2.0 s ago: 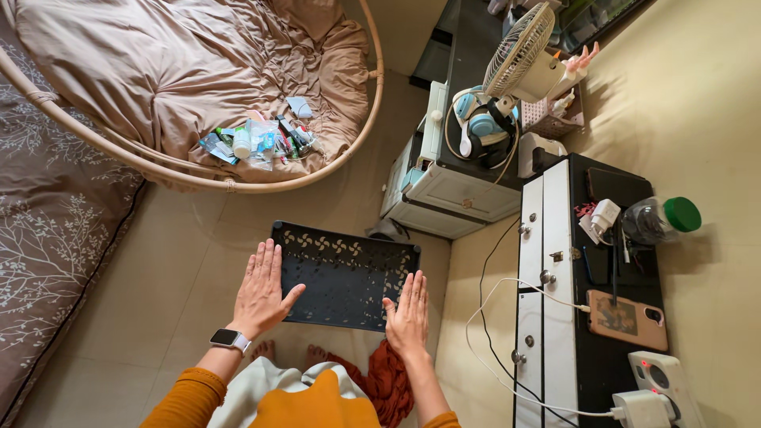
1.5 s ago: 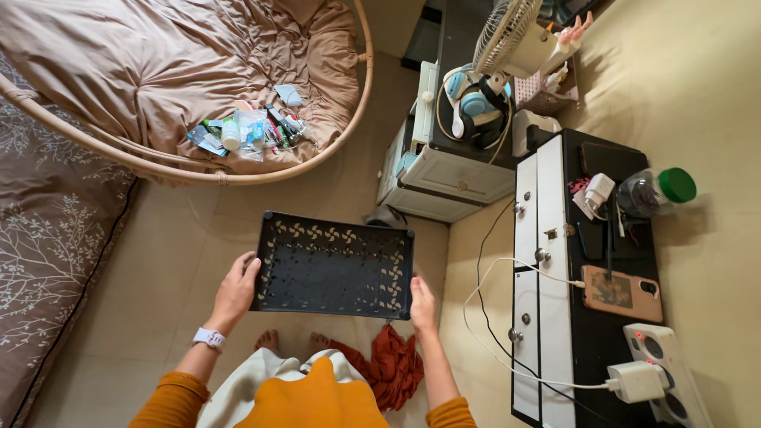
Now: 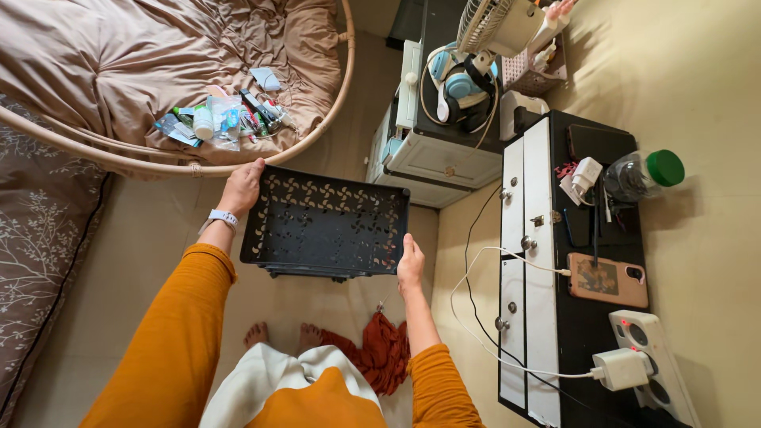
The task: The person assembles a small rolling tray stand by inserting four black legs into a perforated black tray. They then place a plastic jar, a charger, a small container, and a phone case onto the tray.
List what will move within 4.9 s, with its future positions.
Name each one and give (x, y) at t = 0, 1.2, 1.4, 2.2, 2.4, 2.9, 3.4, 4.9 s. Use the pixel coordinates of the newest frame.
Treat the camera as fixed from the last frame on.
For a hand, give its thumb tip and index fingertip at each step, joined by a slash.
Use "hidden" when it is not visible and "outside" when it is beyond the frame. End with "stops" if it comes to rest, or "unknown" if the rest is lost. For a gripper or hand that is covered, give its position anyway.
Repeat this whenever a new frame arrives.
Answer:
black perforated tray stand: (327, 225) (329, 224) (329, 225) (331, 227) (325, 227) (328, 223) (327, 228) (333, 244)
left hand: (259, 161)/(261, 172) (246, 162)/(266, 173) (253, 165)/(269, 174) (278, 183)/(282, 176) (277, 183)/(282, 175) (278, 186)/(284, 176) (277, 181)/(271, 165) (276, 250)/(250, 216)
right hand: (410, 235)/(398, 237) (411, 237)/(400, 240) (413, 239)/(407, 239) (273, 177)/(257, 164) (277, 174)/(259, 167) (283, 174)/(266, 168) (311, 196)/(309, 169) (584, 187)/(597, 178)

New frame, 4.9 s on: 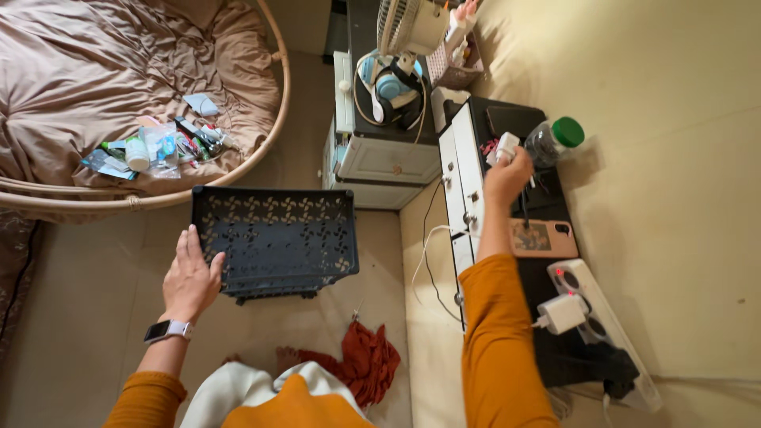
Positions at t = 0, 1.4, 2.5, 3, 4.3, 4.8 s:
clear jar with green lid: (553, 140) (467, 112) (329, 203) (328, 213) (347, 211) (347, 211)
black pen: (524, 208) (524, 208) (524, 208) (524, 208) (576, 208) (491, 168)
left hand: (221, 255)/(189, 225) (242, 245)/(199, 212) (235, 262)/(201, 232) (232, 274)/(192, 243) (470, 202)/(478, 160) (474, 200)/(471, 183)
right hand: (503, 157)/(512, 147) (468, 122)/(495, 103) (322, 204)/(334, 175) (320, 215)/(336, 175) (544, 158)/(529, 149) (528, 194)/(535, 192)

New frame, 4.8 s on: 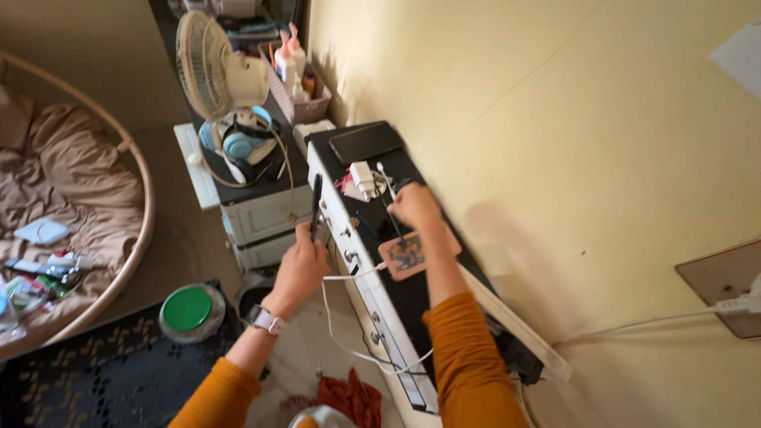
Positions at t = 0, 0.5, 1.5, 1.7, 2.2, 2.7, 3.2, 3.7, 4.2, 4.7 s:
white charger plug: (361, 177) (361, 177) (361, 177) (361, 177) (366, 176) (271, 154) (199, 355) (194, 354) (187, 352) (187, 352)
black pen: (316, 207) (334, 204) (324, 193) (341, 167) (319, 174) (169, 193) (136, 329) (152, 337) (9, 417) (92, 378)
thin white stick tool: (385, 180) (385, 180) (391, 160) (359, 161) (325, 181) (243, 267) (150, 366) (159, 344) (121, 395) (114, 411)
left hand: (319, 243)/(312, 227) (336, 233)/(334, 219) (330, 217)/(330, 207) (350, 187)/(348, 181) (330, 190)/(334, 193) (192, 217)/(195, 218) (148, 347)/(145, 344) (173, 349)/(178, 344) (55, 398)/(50, 397) (45, 410)/(21, 417)
right hand: (388, 209)/(396, 204) (428, 202)/(423, 206) (391, 169)/(394, 171) (368, 179)/(368, 182) (362, 177)/(378, 172) (278, 172)/(274, 152) (218, 357)/(206, 343) (170, 363)/(169, 350) (151, 378)/(146, 380) (129, 367)/(120, 361)

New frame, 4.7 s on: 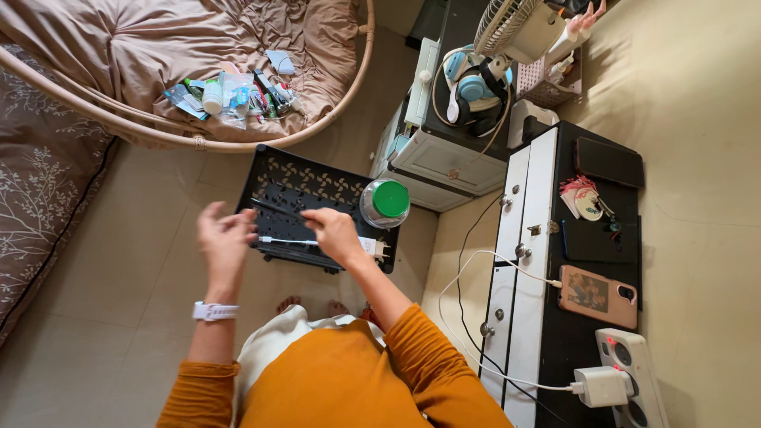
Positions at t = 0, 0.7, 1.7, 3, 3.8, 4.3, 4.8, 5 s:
black pen: (283, 212) (292, 249) stops
small round cream container: (589, 206) (589, 206) (589, 206) (354, 177) (259, 217) stops
left hand: (246, 213)/(226, 204) (244, 218)/(231, 205) (256, 215)/(245, 204) (239, 200)/(226, 184) (225, 222)/(212, 205) (250, 215)/(242, 203) (246, 218)/(239, 207) (235, 223)/(227, 212)
right hand: (307, 222)/(303, 212) (504, 197)/(509, 187) (631, 209)/(644, 206) (373, 178)/(371, 170) (373, 212)/(361, 206) (570, 209)/(585, 197) (557, 209)/(575, 202) (579, 202)/(583, 203)

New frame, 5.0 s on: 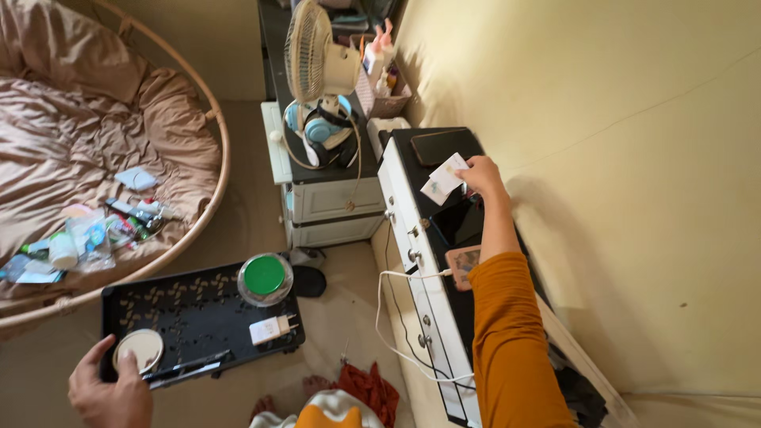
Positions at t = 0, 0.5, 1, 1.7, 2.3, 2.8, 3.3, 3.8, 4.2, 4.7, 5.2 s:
white paper cards: (445, 178) (443, 186) (443, 180) (276, 202) (178, 278) (159, 295) stops
left hand: (130, 359)/(117, 353) (136, 367)/(123, 358) (143, 363)/(128, 355) (143, 316)/(125, 303) (165, 352)/(129, 340) (160, 323)/(127, 310) (198, 313)/(168, 300) (203, 320)/(177, 313) (196, 330)/(174, 322) (227, 306)/(211, 297) (436, 214)/(440, 197)
right hand: (458, 176)/(464, 174) (446, 199)/(457, 164) (451, 184)/(456, 168) (311, 194)/(297, 188) (190, 282)/(191, 278) (299, 205)/(293, 207) (473, 181)/(478, 175) (460, 184)/(469, 181) (496, 168)/(510, 170) (489, 183)/(493, 176) (484, 191)/(487, 183)

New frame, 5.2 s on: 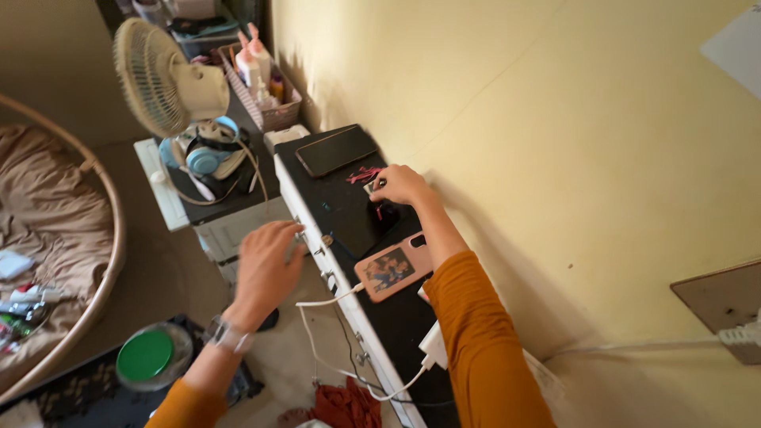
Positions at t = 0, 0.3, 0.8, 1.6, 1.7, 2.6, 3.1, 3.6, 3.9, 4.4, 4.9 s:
key on pink string: (363, 175) (363, 175) (363, 175) (377, 174) (378, 173) (356, 129) (380, 165) (379, 183) stops
small white-bordered photo: (371, 188) (371, 188) (371, 188) (354, 200) stops
left hand: (302, 246)/(301, 226) (368, 210)/(370, 195) (384, 226)/(384, 205) (345, 203)/(348, 192) (348, 202)/(349, 196) (297, 141)/(302, 145) (237, 201)/(234, 192) (267, 214)/(265, 208) (266, 227)/(266, 220) (256, 234)/(256, 227) (210, 246)/(211, 238)
right hand: (375, 199)/(378, 189) (404, 159)/(401, 163) (391, 185)/(397, 182) (406, 173)/(404, 172) (405, 175)/(404, 174) (328, 142)/(333, 144) (374, 167)/(380, 166) (393, 221)/(416, 212) (393, 219)/(406, 220) (380, 202)/(390, 199) (349, 170)/(370, 175)

